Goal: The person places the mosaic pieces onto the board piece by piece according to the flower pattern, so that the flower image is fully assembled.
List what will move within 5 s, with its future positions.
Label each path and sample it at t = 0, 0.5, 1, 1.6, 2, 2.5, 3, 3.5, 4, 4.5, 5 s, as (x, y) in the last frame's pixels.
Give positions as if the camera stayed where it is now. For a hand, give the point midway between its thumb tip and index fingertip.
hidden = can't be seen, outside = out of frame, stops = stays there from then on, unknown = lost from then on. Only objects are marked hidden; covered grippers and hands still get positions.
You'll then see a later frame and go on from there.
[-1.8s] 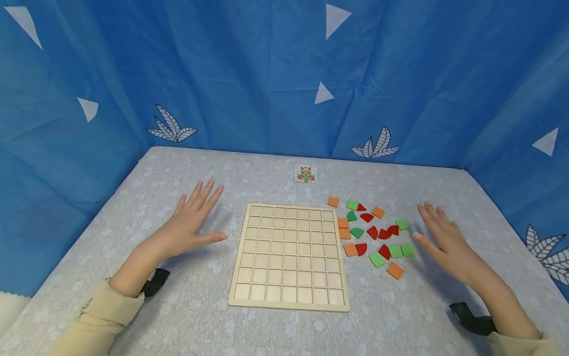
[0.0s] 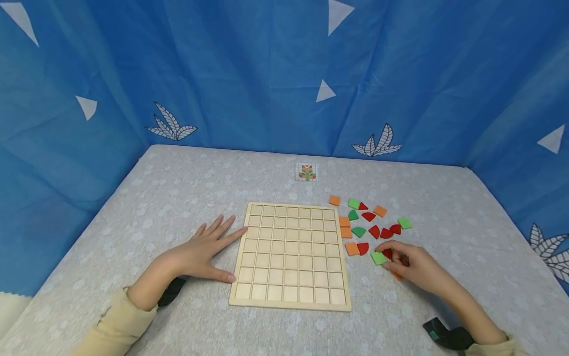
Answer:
light green square tile: (378, 258) (380, 257) (381, 258) (382, 260) (381, 262) (360, 256) (309, 275) (294, 283) (292, 289) stops
right hand: (380, 261) (384, 263) (385, 264) (388, 262) (387, 261) (366, 257) (315, 274) (298, 283) (295, 290) stops

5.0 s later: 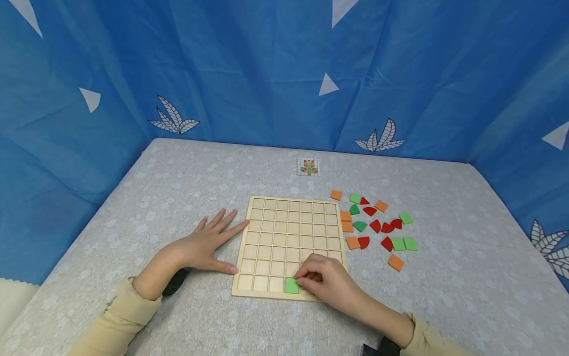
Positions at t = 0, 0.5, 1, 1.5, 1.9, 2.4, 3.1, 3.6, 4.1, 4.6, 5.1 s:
light green square tile: (397, 243) (397, 243) (397, 243) (397, 243) (397, 243) (397, 243) (397, 243) (400, 244) (403, 240) (401, 226) (376, 220)
right hand: (294, 285) (294, 285) (295, 285) (314, 267) (375, 235) (408, 232) (400, 244) (401, 246) (405, 238) (406, 224) (384, 219)

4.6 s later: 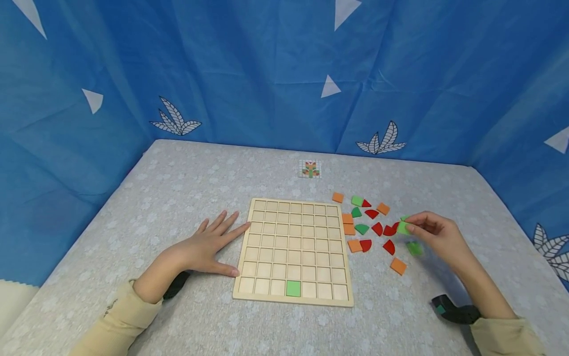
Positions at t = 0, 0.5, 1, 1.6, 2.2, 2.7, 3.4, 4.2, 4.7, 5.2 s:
light green square tile: (404, 228) (379, 223) (337, 233) (312, 248) (297, 261) (294, 270) stops
right hand: (408, 226) (387, 222) (344, 232) (316, 247) (301, 260) (297, 269) (296, 271) (296, 266) (325, 247) (396, 228)

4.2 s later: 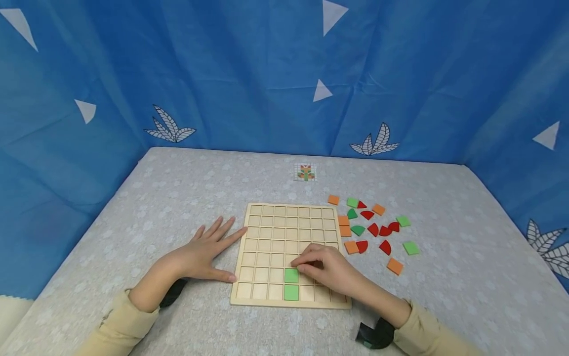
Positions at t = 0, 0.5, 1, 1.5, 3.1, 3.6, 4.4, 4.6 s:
light green square tile: (411, 248) (411, 248) (411, 248) (411, 248) (411, 248) (411, 244) (401, 233) (388, 230)
right hand: (293, 270) (322, 250) (391, 228) (414, 244) (417, 249) (419, 243) (407, 229) (393, 226)

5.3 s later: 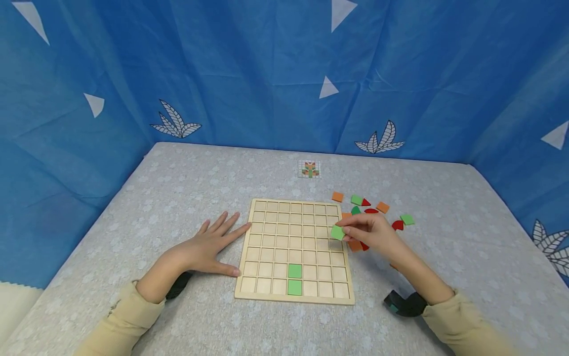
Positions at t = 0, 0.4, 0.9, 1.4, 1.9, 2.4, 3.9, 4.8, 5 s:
light green square tile: (338, 233) (309, 243) (298, 249) (295, 255) stops
right hand: (342, 230) (312, 240) (300, 247) (297, 252) (297, 254) (298, 255) (358, 238) (356, 246) (357, 245)

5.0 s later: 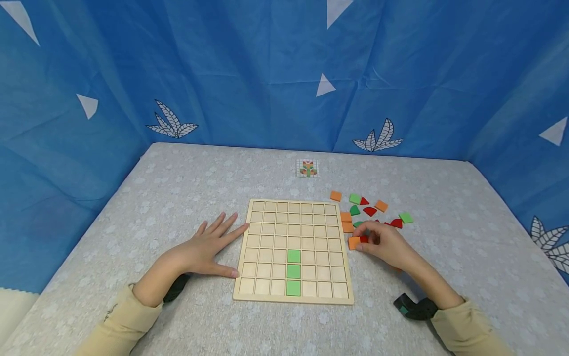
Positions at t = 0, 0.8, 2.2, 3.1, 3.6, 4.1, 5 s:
orange square tile: (354, 243) (354, 243) (326, 247) (310, 268) stops
right hand: (356, 245) (357, 242) (331, 246) (312, 266) (311, 271) (311, 269) (366, 221)

